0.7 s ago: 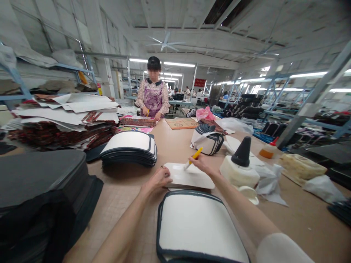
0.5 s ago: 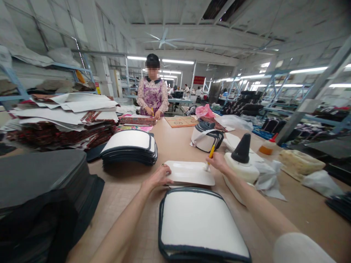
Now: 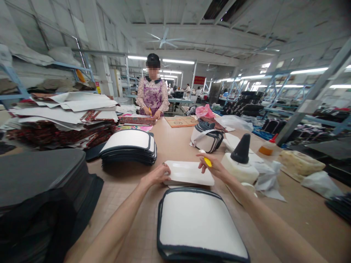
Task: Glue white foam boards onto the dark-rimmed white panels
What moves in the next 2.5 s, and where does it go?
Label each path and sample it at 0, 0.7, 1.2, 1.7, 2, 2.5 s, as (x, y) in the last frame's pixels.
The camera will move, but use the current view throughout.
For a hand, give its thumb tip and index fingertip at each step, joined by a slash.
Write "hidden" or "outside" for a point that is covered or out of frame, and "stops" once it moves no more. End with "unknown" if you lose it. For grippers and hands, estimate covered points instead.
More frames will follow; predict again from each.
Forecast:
yellow-handled glue brush: (206, 159) (194, 170) (191, 171) (190, 170) (214, 159) (241, 152)
white foam board: (189, 172) (186, 171) (185, 171) (184, 171) (188, 169) (194, 152)
left hand: (172, 178)/(171, 175) (175, 178)/(173, 177) (174, 180)/(172, 175) (174, 178)/(173, 176) (171, 169)/(170, 167) (164, 150)/(162, 151)
right hand: (200, 158)/(196, 156) (192, 184)/(187, 174) (191, 180)/(184, 176) (191, 181)/(185, 173) (210, 170)/(204, 162) (225, 156)/(228, 145)

